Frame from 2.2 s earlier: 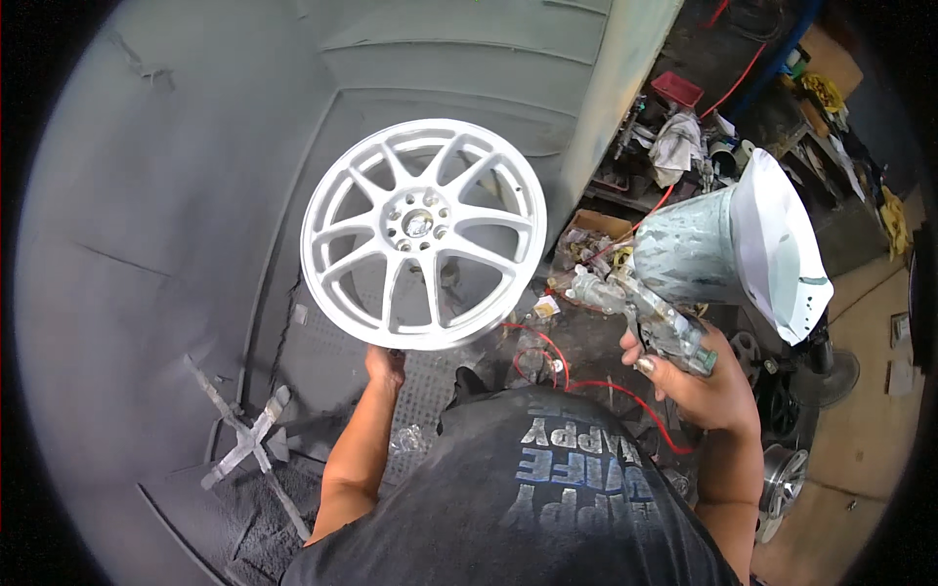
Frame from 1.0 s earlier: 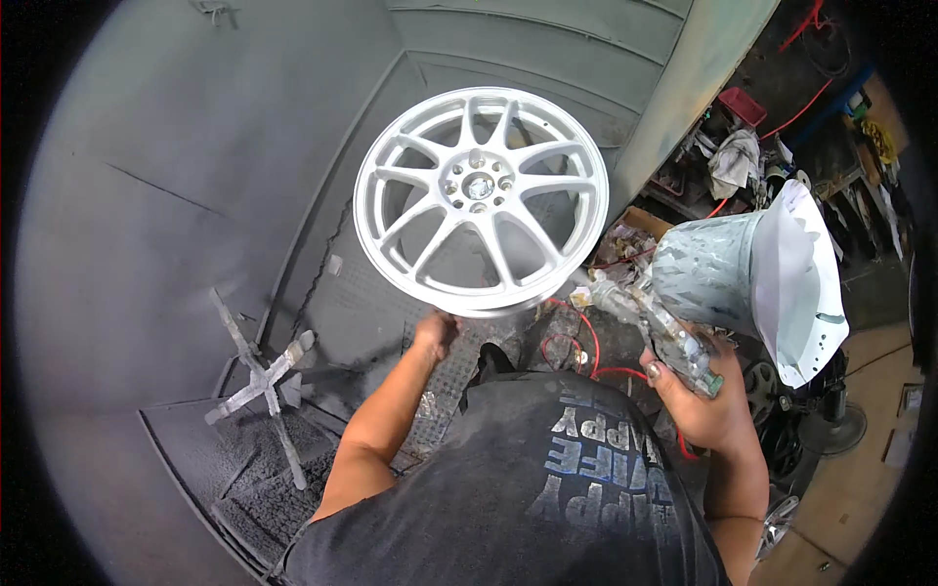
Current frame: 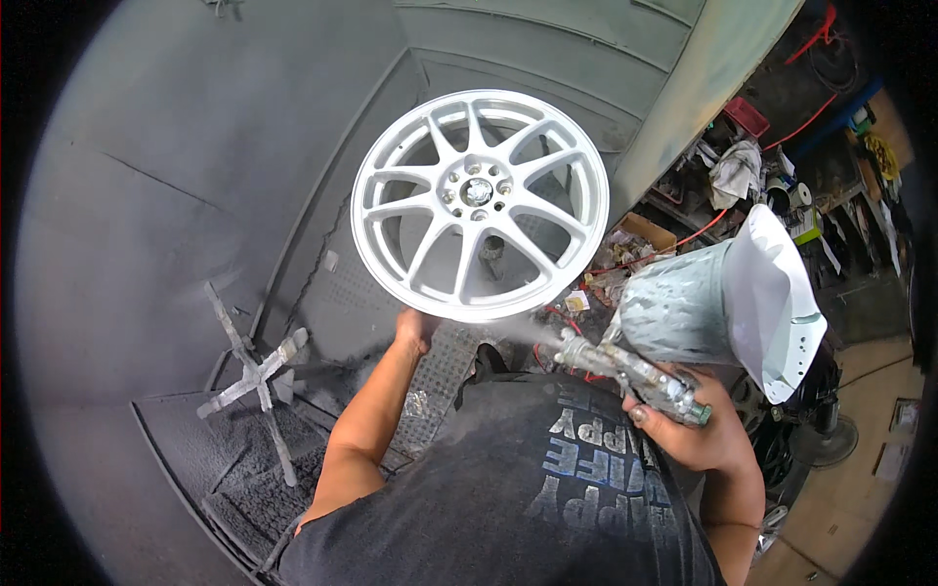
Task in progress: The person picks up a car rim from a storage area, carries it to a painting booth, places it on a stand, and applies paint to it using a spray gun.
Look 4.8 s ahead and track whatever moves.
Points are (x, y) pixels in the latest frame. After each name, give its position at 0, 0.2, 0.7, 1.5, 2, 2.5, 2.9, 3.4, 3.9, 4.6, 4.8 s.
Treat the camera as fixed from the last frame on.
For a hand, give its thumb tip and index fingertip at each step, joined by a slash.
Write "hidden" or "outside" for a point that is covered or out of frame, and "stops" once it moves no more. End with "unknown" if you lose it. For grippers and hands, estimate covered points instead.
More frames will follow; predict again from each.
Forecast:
white alloy car rim: (479, 198) (479, 197) (485, 194) (477, 196) (471, 204) (473, 197) (493, 205) (502, 212) (487, 208) stops
paint spray gun with cup and paper strainer: (667, 334) (671, 329) (684, 319) (667, 344) (716, 344) (714, 285) (725, 233) (730, 203) (737, 202) (731, 236) (675, 264)
left hand: (428, 295)/(433, 287) (470, 320)/(471, 310) (431, 290)/(439, 285) (478, 323)/(484, 320) (554, 395)/(566, 383) (494, 394)/(498, 393) (398, 279)/(410, 277) (399, 269)/(406, 264) (507, 339)/(516, 340) (497, 335)/(504, 334) (493, 336)/(499, 334)
right hand: (641, 410)/(636, 389) (637, 399)/(633, 364) (651, 394)/(647, 377) (629, 415)/(624, 397) (678, 400)/(671, 373) (674, 370)/(664, 357) (682, 337)/(683, 301) (698, 309)/(702, 271) (709, 307)/(716, 255) (712, 329)/(719, 287) (661, 375)/(652, 331)

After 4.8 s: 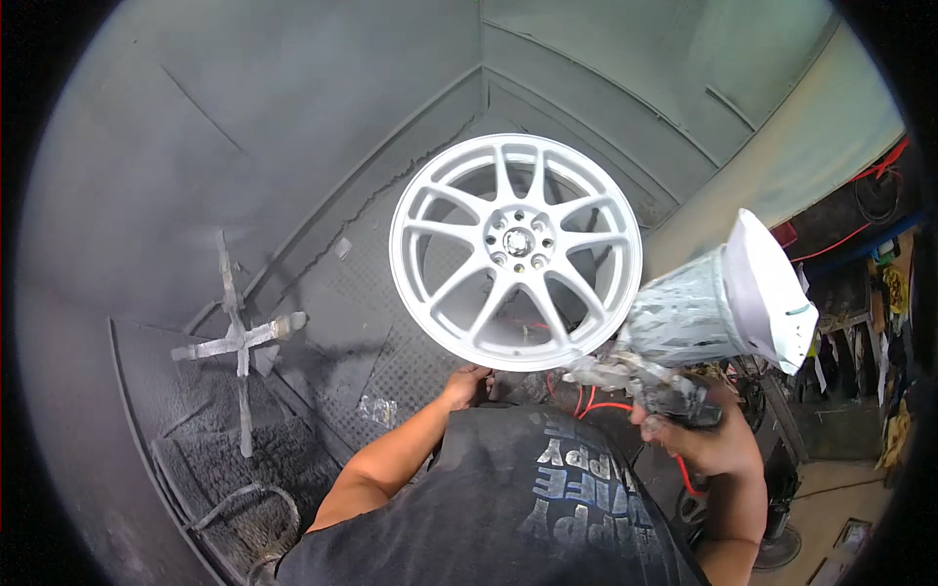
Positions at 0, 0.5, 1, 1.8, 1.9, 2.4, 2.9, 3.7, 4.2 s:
paint spray gun with cup and paper strainer: (682, 337) (693, 208) (704, 208) (627, 202) (629, 199) (662, 192) (675, 199) (627, 189) (677, 198)
left hand: (488, 366)/(494, 366) (478, 358)/(485, 357) (426, 297)/(435, 294) (484, 372)/(487, 373) (483, 370)/(486, 370) (471, 360)/(478, 363) (426, 309)/(434, 304) (490, 388)/(492, 387) (458, 372)/(460, 372)
right hand: (649, 427)/(648, 390) (649, 277)/(646, 273) (666, 260)/(667, 253) (589, 266)/(587, 255) (594, 262)/(590, 251) (625, 250)/(625, 223) (637, 258)/(634, 254) (599, 255)/(597, 215) (645, 258)/(646, 219)

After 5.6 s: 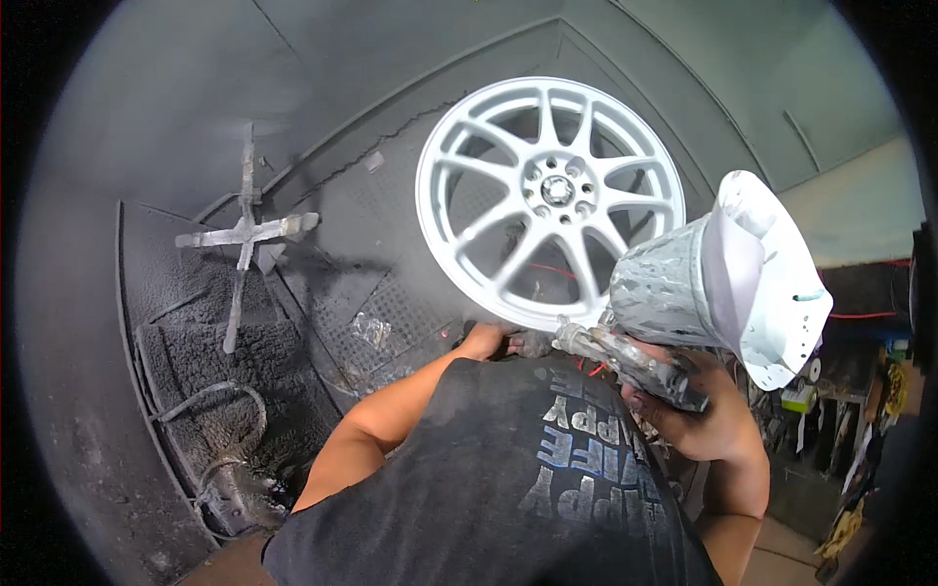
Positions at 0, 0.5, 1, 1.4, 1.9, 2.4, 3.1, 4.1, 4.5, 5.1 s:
white alloy car rim: (554, 196) (560, 204) (550, 214) (541, 213) (529, 195) (516, 178) (525, 185) (549, 214) (553, 213) (559, 210)
paint spray gun with cup and paper strainer: (671, 315) (651, 169) (762, 290) (774, 318) (763, 360) (687, 413) (753, 407) (740, 335) (740, 349) (720, 370)
left hand: (516, 325)/(521, 322) (504, 305)/(509, 304) (471, 282)/(476, 281) (431, 155)/(434, 154) (426, 248)/(447, 253) (459, 310)/(487, 327) (463, 299)/(484, 307) (434, 240)/(443, 236) (466, 302)/(475, 298) (454, 288)/(465, 283)
right hand: (641, 400)/(640, 348) (600, 241)/(600, 197) (706, 321)/(711, 307) (719, 336)/(726, 340) (702, 385)/(704, 360) (645, 448)/(649, 431) (707, 432)/(709, 415) (670, 382)/(698, 354) (666, 412)/(693, 371) (659, 436)/(684, 395)

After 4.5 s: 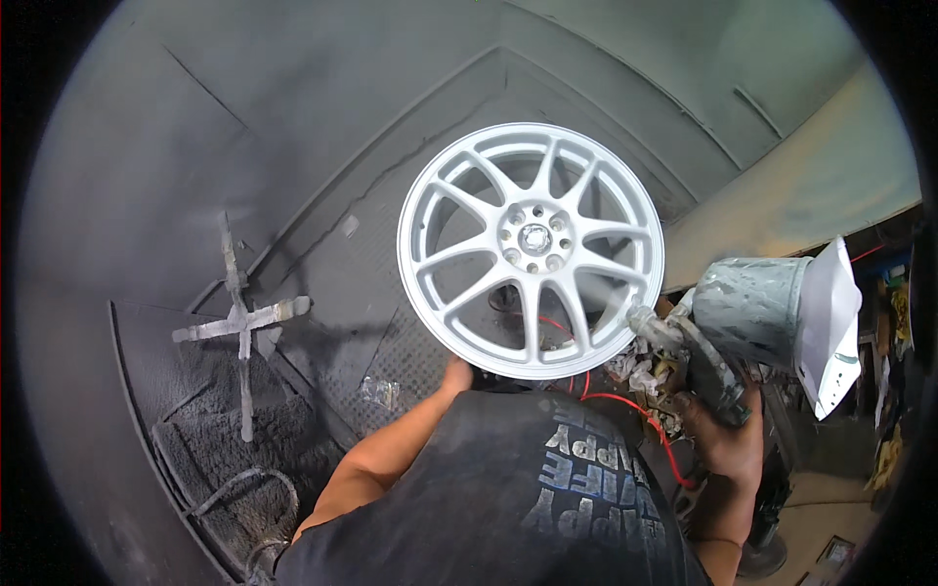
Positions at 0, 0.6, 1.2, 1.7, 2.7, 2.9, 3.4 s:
paint spray gun with cup and paper strainer: (737, 325) (723, 350) (709, 360) (707, 364) (717, 348) (704, 344) (758, 348)
left hand: (470, 347)/(477, 342) (455, 337)/(464, 329) (511, 372)/(518, 366) (464, 333)/(464, 318) (450, 329)/(456, 322) (465, 342)/(470, 335) (481, 354)/(487, 348)
right hand: (683, 403)/(699, 358) (683, 426)/(696, 382) (660, 438)/(673, 383) (658, 441)/(666, 386) (660, 414)/(672, 363) (650, 412)/(657, 361) (705, 395)/(710, 376)

